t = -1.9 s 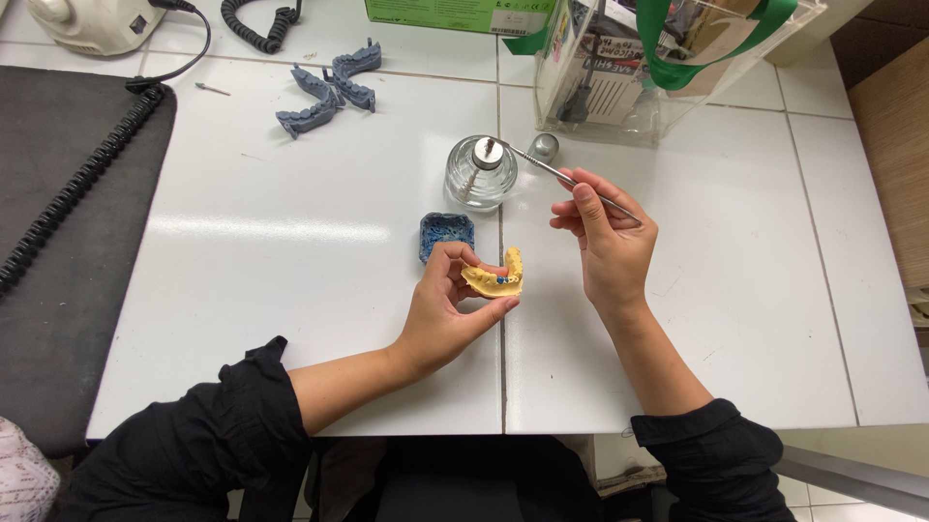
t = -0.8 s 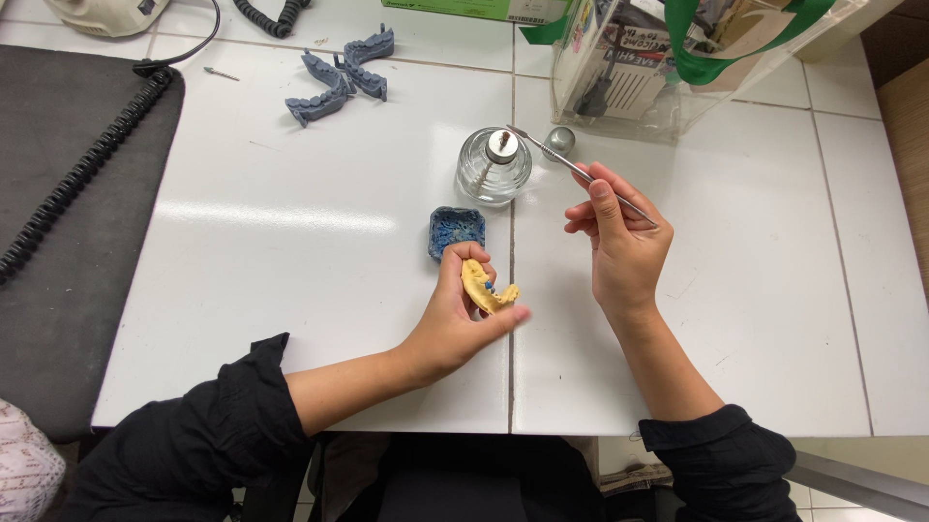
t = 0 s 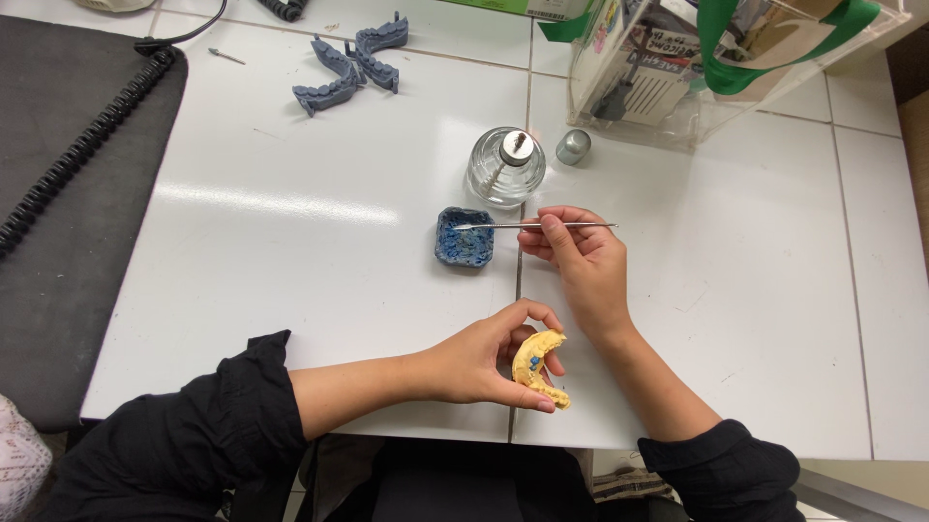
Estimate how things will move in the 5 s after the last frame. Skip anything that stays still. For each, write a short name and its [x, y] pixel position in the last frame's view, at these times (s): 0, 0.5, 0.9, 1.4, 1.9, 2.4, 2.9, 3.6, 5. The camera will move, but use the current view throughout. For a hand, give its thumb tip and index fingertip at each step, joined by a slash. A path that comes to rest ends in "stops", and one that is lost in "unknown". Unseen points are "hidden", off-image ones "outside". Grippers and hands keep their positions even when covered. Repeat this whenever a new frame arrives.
yellow dental cast: [533, 365] [532, 325] [508, 260] [493, 220] [493, 216] [510, 241] [512, 251] stops
metal wax carving tool: [536, 225] [533, 224] [611, 167] [625, 146] [620, 150] [649, 180] [652, 211] [647, 216] [644, 230]
left hand: [543, 410]/[557, 338] [544, 360]/[552, 299] [522, 292]/[519, 230] [499, 247]/[508, 193] [486, 220]/[509, 202] [486, 230]/[525, 238] [494, 243]/[524, 245] [498, 251]/[523, 249] [499, 251]/[520, 251]
right hand: [552, 221]/[541, 216] [549, 220]/[540, 215] [646, 168]/[637, 158] [657, 142]/[652, 133] [644, 148]/[640, 140] [689, 169]/[684, 141] [676, 204]/[676, 173] [660, 210]/[664, 180] [647, 221]/[662, 193]

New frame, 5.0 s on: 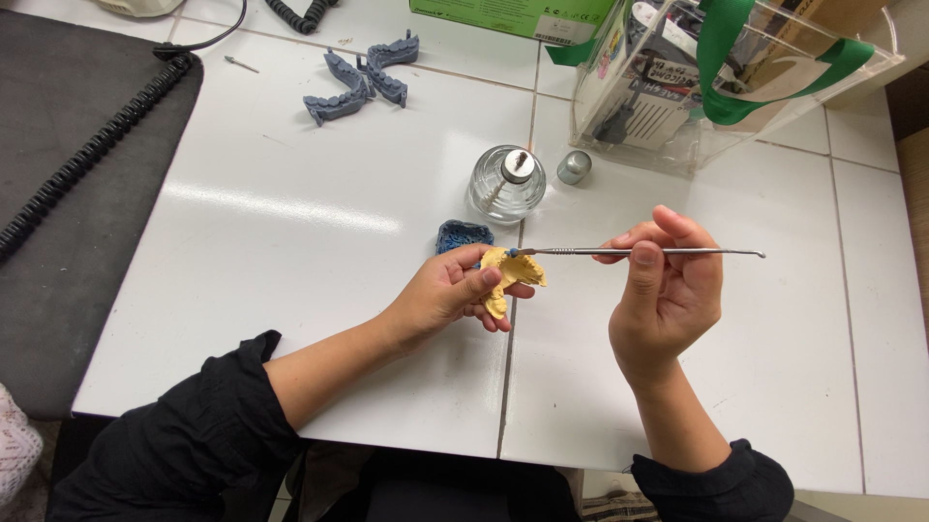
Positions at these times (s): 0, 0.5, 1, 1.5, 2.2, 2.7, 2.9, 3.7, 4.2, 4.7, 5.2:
yellow dental cast: [509, 273] [508, 272] [507, 271] [506, 272] [507, 271] [502, 264] [497, 249] [488, 264] [476, 263] stops
metal wax carving tool: [642, 252] [639, 251] [637, 250] [636, 250] [637, 246] [630, 188] [608, 185] [614, 194] [601, 246] stops
left hand: [497, 266]/[519, 267] [496, 265]/[519, 266] [495, 263]/[519, 264] [493, 261]/[518, 265] [493, 262]/[517, 267] [496, 266]/[517, 254] [496, 264]/[511, 231] [515, 300]/[503, 222] [511, 289]/[475, 226] stops
right hand: [644, 243]/[660, 216] [643, 243]/[659, 214] [641, 244]/[656, 216] [642, 243]/[657, 214] [648, 238]/[657, 214] [649, 193]/[653, 181] [625, 191]/[622, 179] [633, 199]/[638, 184] [596, 248]/[618, 229] [581, 249]/[606, 234] [581, 250]/[606, 237]

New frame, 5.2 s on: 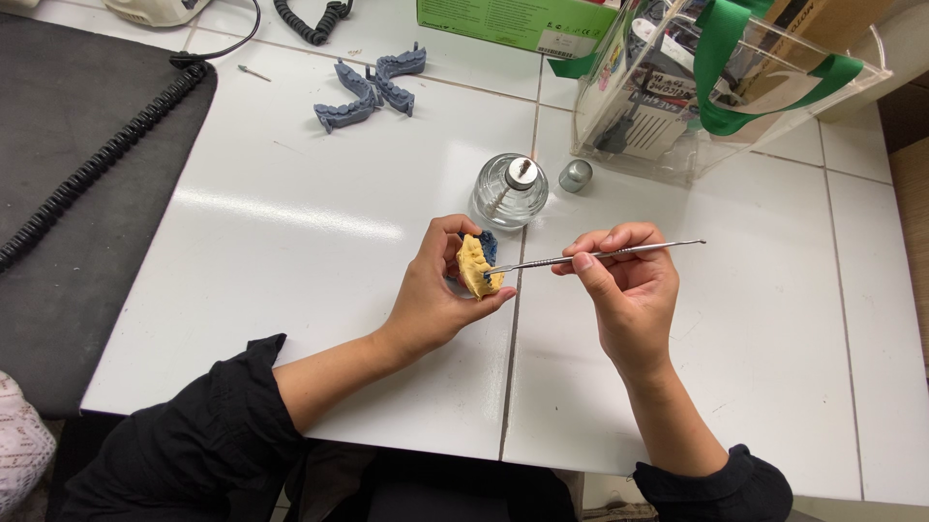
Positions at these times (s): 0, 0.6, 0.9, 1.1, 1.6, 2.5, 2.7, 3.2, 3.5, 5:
yellow dental cast: [478, 270] [477, 268] [477, 268] [477, 268] [475, 268] [474, 267] [474, 267] [474, 266] [475, 266] [518, 302]
metal wax carving tool: [597, 255] [597, 260] [597, 261] [597, 261] [597, 263] [598, 264] [597, 264] [598, 262] [599, 261] [614, 197]
left hand: [511, 293]/[478, 234] [510, 292]/[476, 233] [511, 292]/[476, 233] [510, 291]/[476, 232] [510, 292]/[476, 233] [509, 291]/[474, 232] [509, 290]/[474, 231] [508, 290]/[474, 232] [508, 290]/[474, 232] [507, 311]/[539, 278]
right hand: [582, 257]/[606, 244] [581, 262]/[608, 252] [581, 264]/[608, 254] [580, 264]/[607, 254] [579, 266]/[607, 258] [579, 265]/[606, 257] [581, 266]/[607, 255] [581, 265]/[607, 254] [582, 264]/[608, 254] [625, 209]/[621, 183]

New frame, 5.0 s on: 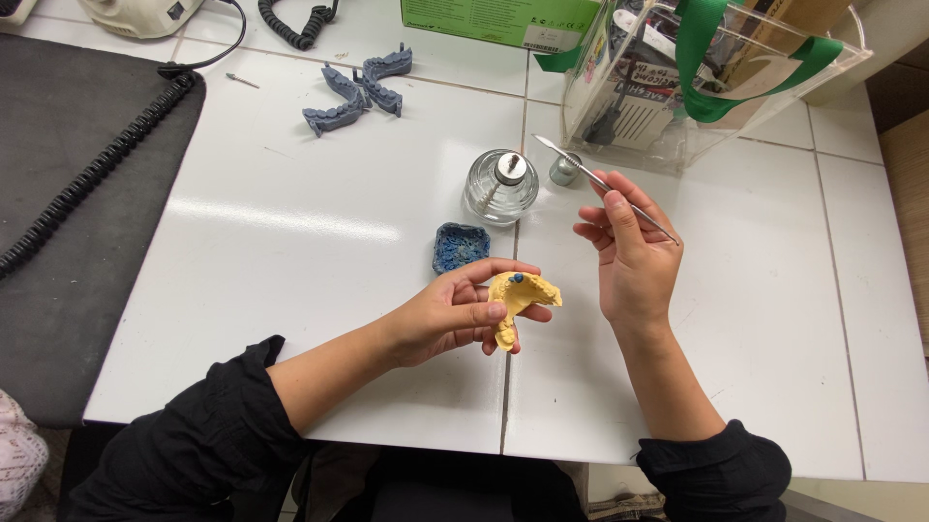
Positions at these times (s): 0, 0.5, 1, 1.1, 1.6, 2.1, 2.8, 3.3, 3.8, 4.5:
yellow dental cast: [515, 297] [516, 301] [504, 306] [507, 305] [536, 343] [544, 341] [536, 324] [534, 323] [522, 307] [521, 295]
metal wax carving tool: [607, 188] [592, 195] [595, 199] [595, 199] [547, 243] [541, 241] [567, 223] [623, 185] [664, 206] [667, 277]
square blue wax container: [462, 249] [462, 249] [462, 249] [462, 249] [462, 249] [462, 249] [473, 241] [424, 262] stops
left hand: [503, 306]/[536, 273] [502, 277]/[520, 310] [492, 274]/[534, 313] [497, 272]/[536, 314] [533, 360]/[555, 333] [538, 391]/[564, 317] [530, 378]/[549, 312] [535, 378]/[547, 313] [526, 357]/[533, 289] [513, 342]/[526, 273]
right hand: [618, 200]/[613, 175] [601, 203]/[595, 180] [605, 207]/[599, 184] [607, 208]/[601, 187] [543, 243]/[540, 235] [529, 241]/[533, 238] [560, 222]/[560, 219] [629, 184]/[628, 183] [684, 198]/[663, 198] [638, 271]/[644, 260]

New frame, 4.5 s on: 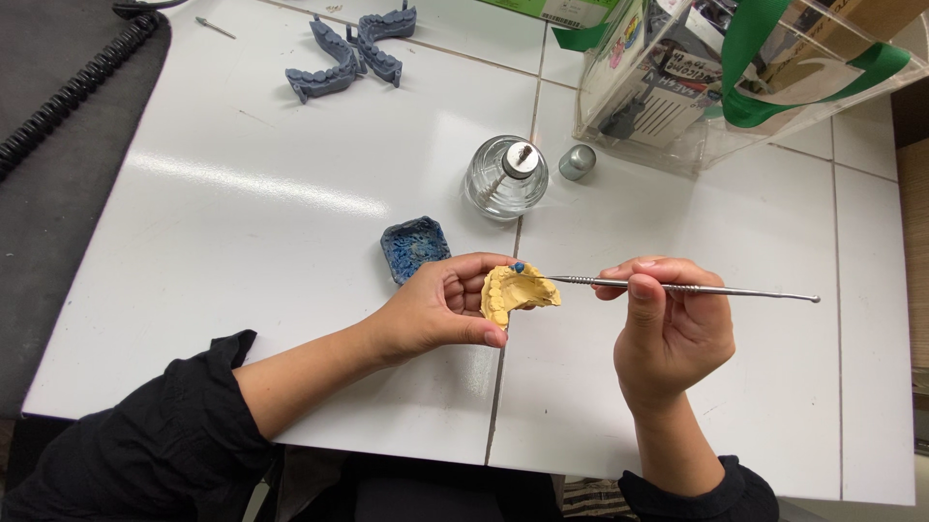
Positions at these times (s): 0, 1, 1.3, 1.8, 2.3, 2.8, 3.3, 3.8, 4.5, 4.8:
yellow dental cast: [515, 290] [518, 296] [517, 296] [517, 296] [516, 296] [516, 296] [515, 297] [515, 296] [502, 283] [487, 265]
metal wax carving tool: [672, 287] [663, 290] [663, 290] [665, 289] [665, 291] [666, 289] [665, 291] [666, 288] [640, 213] [607, 198]
left hand: [504, 341]/[521, 266] [504, 348]/[526, 275] [503, 348]/[525, 275] [503, 347]/[525, 275] [503, 350]/[524, 275] [503, 348]/[525, 276] [502, 350]/[524, 276] [501, 349]/[524, 275] [507, 347]/[512, 252] [504, 328]/[504, 227]
right hand: [643, 279]/[649, 266] [627, 278]/[633, 270] [627, 278]/[633, 269] [629, 275]/[635, 268] [629, 277]/[635, 269] [632, 275]/[638, 268] [628, 275]/[634, 270] [632, 272]/[639, 268] [638, 216]/[639, 199] [602, 199]/[604, 183]

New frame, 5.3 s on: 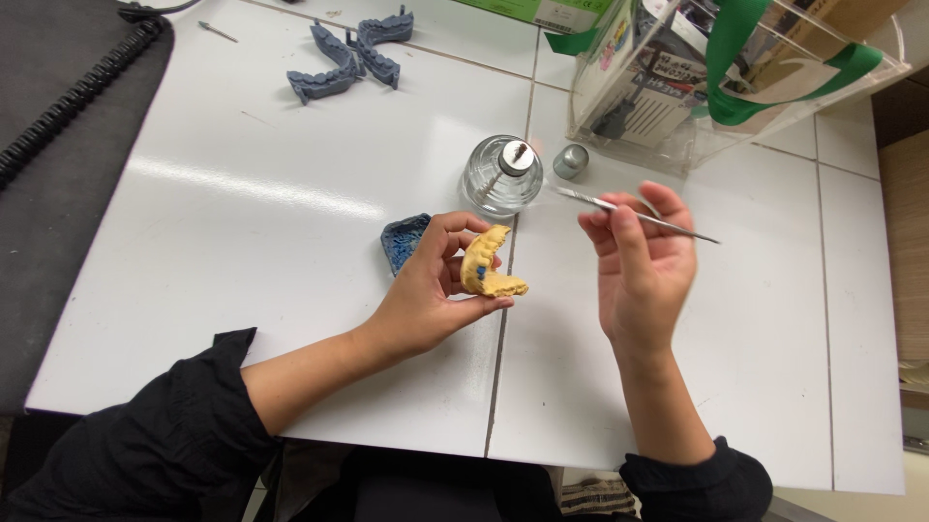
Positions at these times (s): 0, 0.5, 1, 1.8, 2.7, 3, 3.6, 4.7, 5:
yellow dental cast: [485, 267] [481, 268] [479, 268] [478, 268] [479, 269] [479, 269] [467, 273] [457, 239] [427, 216]
metal wax carving tool: [636, 215] [641, 289] [631, 294] [630, 296] [631, 291] [629, 290] [653, 268] [607, 185] [601, 186]
left hand: [505, 304]/[490, 229] [509, 302]/[472, 233] [509, 302]/[471, 232] [507, 304]/[469, 234] [507, 307]/[471, 233] [507, 307]/[471, 234] [505, 302]/[470, 214] [483, 265]/[450, 217] [464, 234]/[417, 198]
right hand: [626, 215]/[647, 186] [612, 284]/[668, 264] [600, 291]/[651, 275] [597, 293]/[649, 279] [602, 288]/[654, 274] [601, 287]/[650, 273] [644, 262]/[676, 255] [620, 190]/[611, 170] [611, 195]/[602, 172]

